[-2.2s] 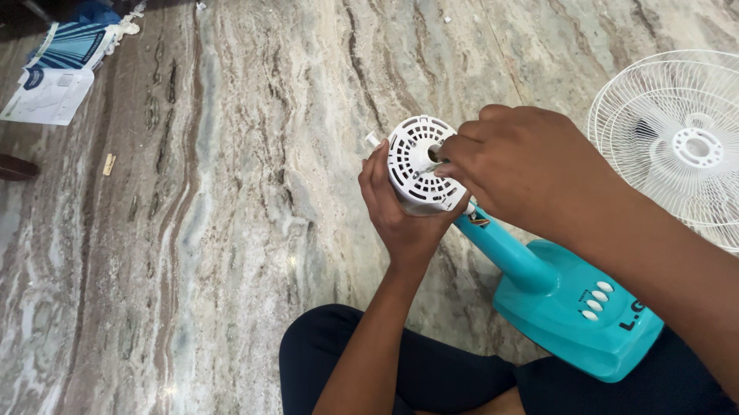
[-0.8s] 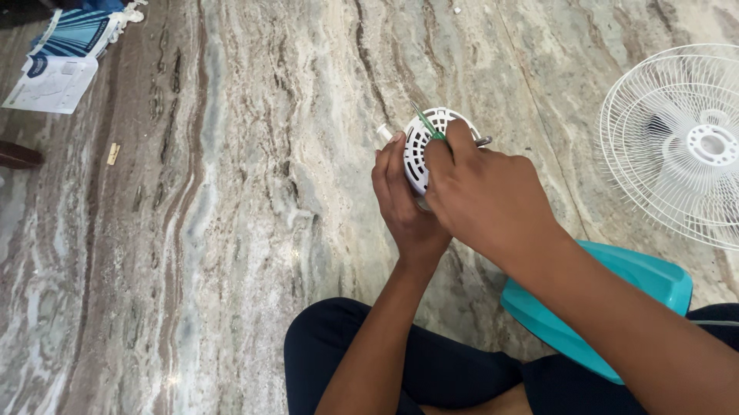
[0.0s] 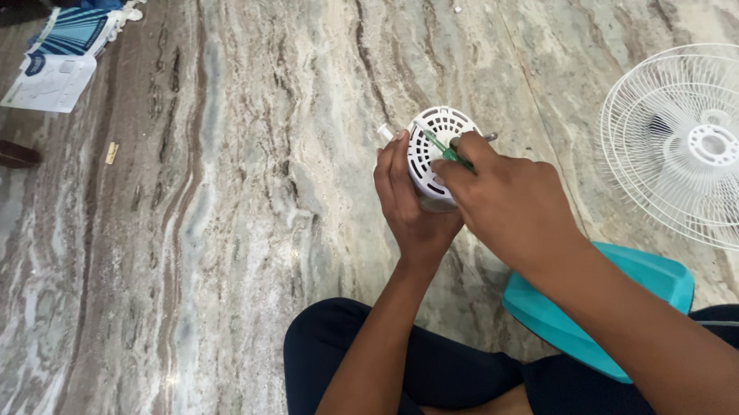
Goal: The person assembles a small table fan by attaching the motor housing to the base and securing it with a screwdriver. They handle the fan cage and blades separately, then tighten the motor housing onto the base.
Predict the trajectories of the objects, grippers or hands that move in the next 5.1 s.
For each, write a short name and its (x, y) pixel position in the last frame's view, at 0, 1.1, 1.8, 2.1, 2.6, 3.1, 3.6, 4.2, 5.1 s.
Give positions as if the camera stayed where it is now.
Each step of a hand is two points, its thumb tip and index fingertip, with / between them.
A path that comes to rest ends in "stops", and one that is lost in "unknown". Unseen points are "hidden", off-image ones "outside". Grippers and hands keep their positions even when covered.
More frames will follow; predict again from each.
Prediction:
table fan with white motor housing and teal base: (425, 171) (422, 143) (465, 115) (469, 116) (504, 156) (510, 155) (510, 155) (502, 151) (513, 161)
green screwdriver: (449, 154) (465, 141) (517, 127) (528, 127) (616, 172) (638, 128) (645, 101) (610, 128) (582, 165)
small metal screw: hidden hidden hidden hidden (578, 205) (600, 153) (604, 131) (567, 157) (551, 187)
left hand: (473, 176)/(406, 137) (454, 175)/(415, 121) (486, 149)/(479, 113) (491, 147)/(487, 116) (567, 205)/(567, 179) (594, 150)/(600, 147) (572, 202)/(560, 68) (516, 172)/(499, 98) (536, 180)/(484, 102)
right hand: (458, 191)/(442, 166) (447, 175)/(443, 153) (489, 160)/(506, 151) (497, 168)/(515, 153) (584, 217)/(595, 204) (614, 162)/(615, 151) (605, 143)/(610, 132) (565, 169)/(590, 151) (546, 200)/(568, 183)

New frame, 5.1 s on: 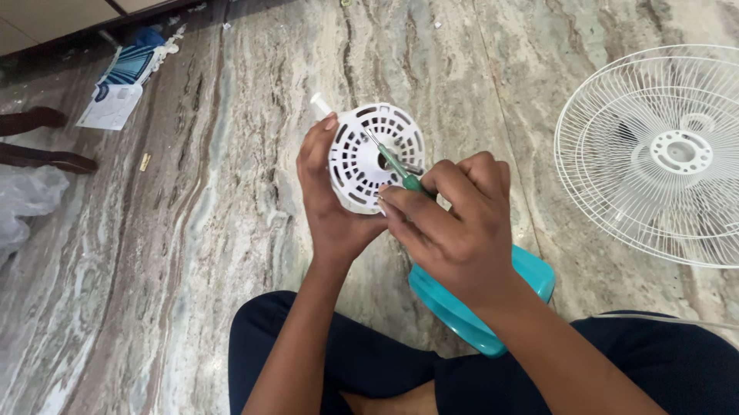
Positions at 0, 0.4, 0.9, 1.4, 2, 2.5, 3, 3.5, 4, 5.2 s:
green screwdriver: (409, 180) (395, 161) (413, 144) (414, 145) (412, 145) (417, 143) (415, 144) (414, 146) (436, 212) (421, 199)
small metal screw: (380, 198) (379, 193) (377, 186) (376, 180) (376, 181) (375, 181) (375, 181) (375, 177) stops
left hand: (411, 192)/(332, 126) (415, 192)/(343, 126) (414, 192)/(345, 128) (417, 199)/(349, 126) (415, 197)/(352, 125) (415, 201)/(350, 128) (418, 204)/(351, 127) (410, 200)/(349, 122) stops
right hand: (385, 210)/(387, 195) (381, 186)/(383, 177) (385, 189)/(384, 175) (390, 189)/(383, 179) (381, 190)/(387, 177) (385, 189)/(387, 175) (380, 189)/(382, 177) (378, 188)/(372, 165) (416, 203)/(420, 189) (401, 201)/(402, 181)

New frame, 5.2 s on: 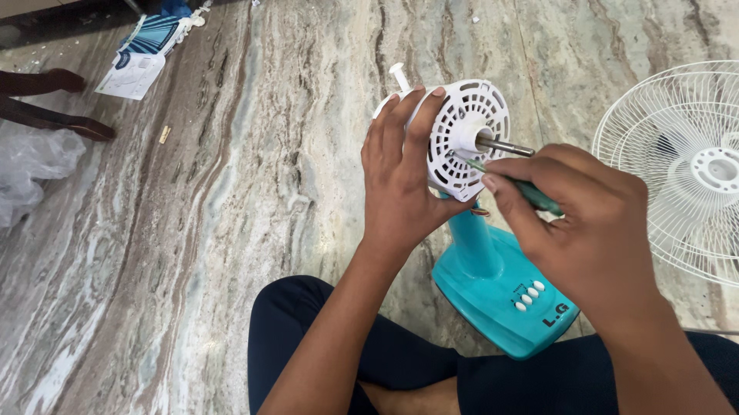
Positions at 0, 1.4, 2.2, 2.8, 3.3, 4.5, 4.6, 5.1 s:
table fan with white motor housing and teal base: (454, 154) (451, 157) (428, 157) (441, 152) (443, 150) (432, 147) stops
green screwdriver: (514, 184) (495, 178) (518, 172) (490, 144) (488, 133) (512, 124) (509, 142) (485, 177)
small metal screw: (453, 153) hidden (428, 160) (451, 169) hidden hidden hidden (443, 150)
left hand: (477, 185)/(436, 93) (487, 194)/(434, 97) (463, 187)/(413, 105) (468, 172)/(443, 119) (465, 168)/(445, 116) (453, 171)/(422, 105) (454, 169)/(422, 101) (458, 165)/(425, 102)
right hand: (490, 184)/(495, 163) (507, 197)/(495, 169) (501, 183)/(504, 160) (454, 182)/(458, 158) (452, 176)/(461, 163) (507, 150)/(495, 122) (505, 160)/(520, 113) (479, 182)/(484, 167)

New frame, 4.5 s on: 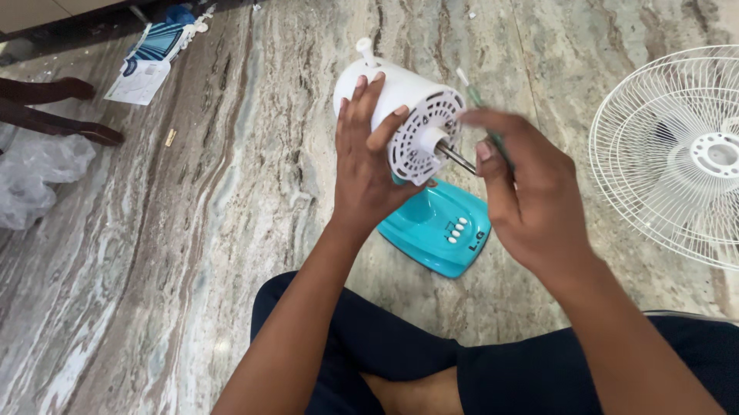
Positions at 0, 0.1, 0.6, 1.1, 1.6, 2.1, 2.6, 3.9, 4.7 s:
green screwdriver: (487, 127) (485, 145) (465, 179) (449, 171) (445, 172) (441, 168) (443, 167) (461, 178) (459, 182)
left hand: (437, 173)/(401, 111) (439, 170)/(401, 106) (443, 167)/(403, 107) (445, 168)/(408, 107) (448, 170)/(417, 105) (445, 166)/(416, 104) (447, 167)/(412, 105) (447, 168)/(414, 105) (424, 87)/(407, 67)
right hand: (484, 152)/(471, 125) (482, 162)/(494, 116) (459, 184)/(462, 170) (458, 176)/(468, 179) (447, 182)/(455, 183) (443, 179)/(453, 176) (444, 175)/(455, 170) (448, 178)/(455, 166) (446, 181)/(453, 172)

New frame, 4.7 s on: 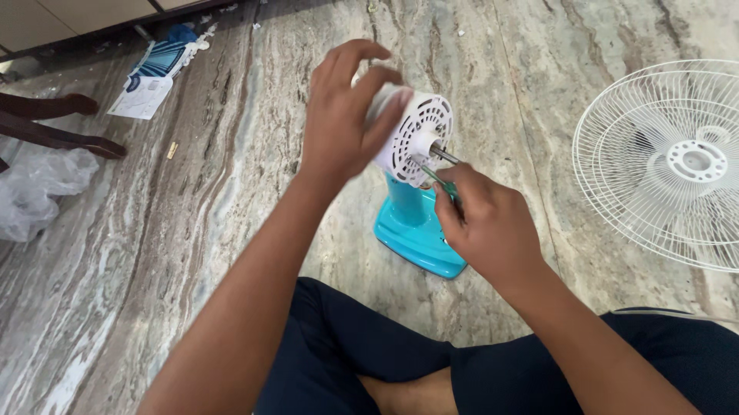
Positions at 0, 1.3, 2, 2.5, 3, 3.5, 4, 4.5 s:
green screwdriver: (446, 187) (440, 174) (437, 176) (445, 192) (434, 181) (447, 193) (446, 198) (512, 145)
left hand: (411, 99)/(395, 81) (465, 86)/(438, 99) (423, 197)/(425, 82) (426, 178)/(403, 114) (425, 184)/(401, 113) (427, 184)/(417, 159) (414, 174)/(414, 169) (416, 181)/(407, 174)
right hand: (434, 186)/(440, 177) (438, 180)/(442, 172) (439, 181)/(439, 184) (426, 187)/(433, 173) (430, 184)/(430, 167) (433, 187)/(441, 174) (430, 190)/(438, 177) (522, 152)/(521, 151)

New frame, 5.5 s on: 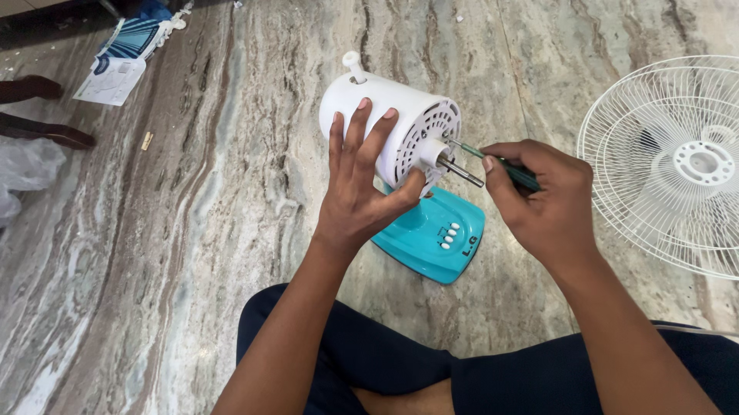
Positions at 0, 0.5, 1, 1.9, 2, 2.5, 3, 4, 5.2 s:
green screwdriver: (501, 166) (498, 163) (490, 162) (480, 158) (489, 163) (480, 208) (430, 199) stops
left hand: (423, 180)/(416, 173) (420, 179)/(415, 172) (421, 177)/(414, 170) (422, 180)/(413, 166) (417, 181)/(411, 166) (432, 185)/(378, 115) (428, 158)/(387, 117) (418, 158)/(389, 117) (429, 160)/(389, 118)
right hand: (487, 162)/(486, 153) (488, 168)/(486, 153) (482, 169)/(485, 155) (490, 147)/(465, 169) (497, 149)/(476, 172) (455, 201)/(458, 184) (424, 178)/(431, 169) (414, 189)/(433, 173) (405, 194)/(429, 165)

